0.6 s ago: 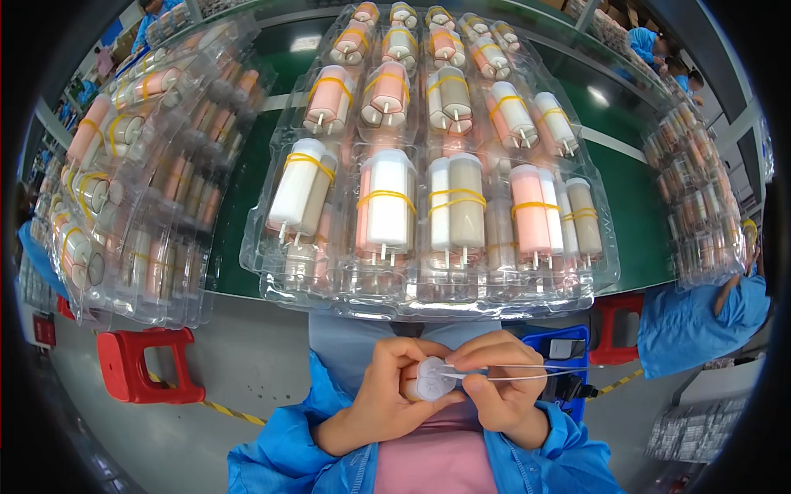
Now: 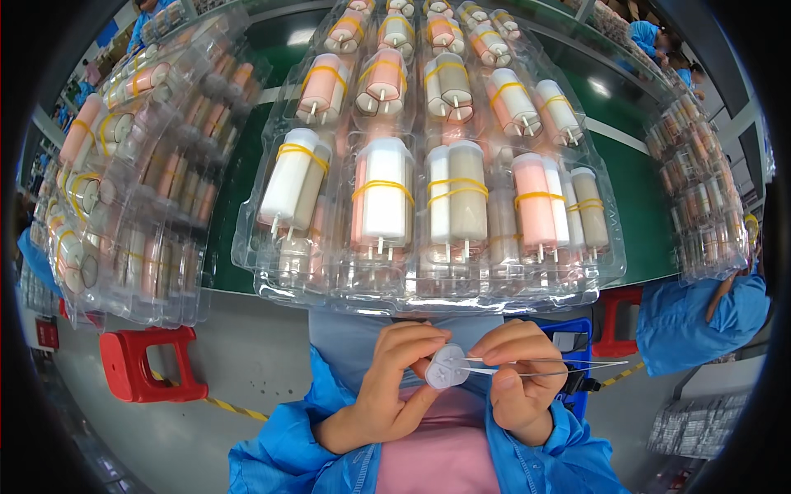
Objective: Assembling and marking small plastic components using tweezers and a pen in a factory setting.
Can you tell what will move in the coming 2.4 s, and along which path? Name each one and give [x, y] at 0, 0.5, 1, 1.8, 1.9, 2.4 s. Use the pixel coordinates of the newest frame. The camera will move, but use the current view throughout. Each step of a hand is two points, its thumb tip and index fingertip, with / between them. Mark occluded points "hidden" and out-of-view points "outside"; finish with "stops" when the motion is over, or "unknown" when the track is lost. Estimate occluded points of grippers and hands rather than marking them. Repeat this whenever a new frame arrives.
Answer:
metal tweezers: [556, 367] [555, 375] [543, 390] [529, 381] [542, 378] [536, 385]
right hand: [490, 376]/[488, 355] [487, 382]/[489, 360] [458, 393]/[467, 374] [454, 386]/[464, 371] [458, 382]/[467, 370] [449, 379]/[460, 368]

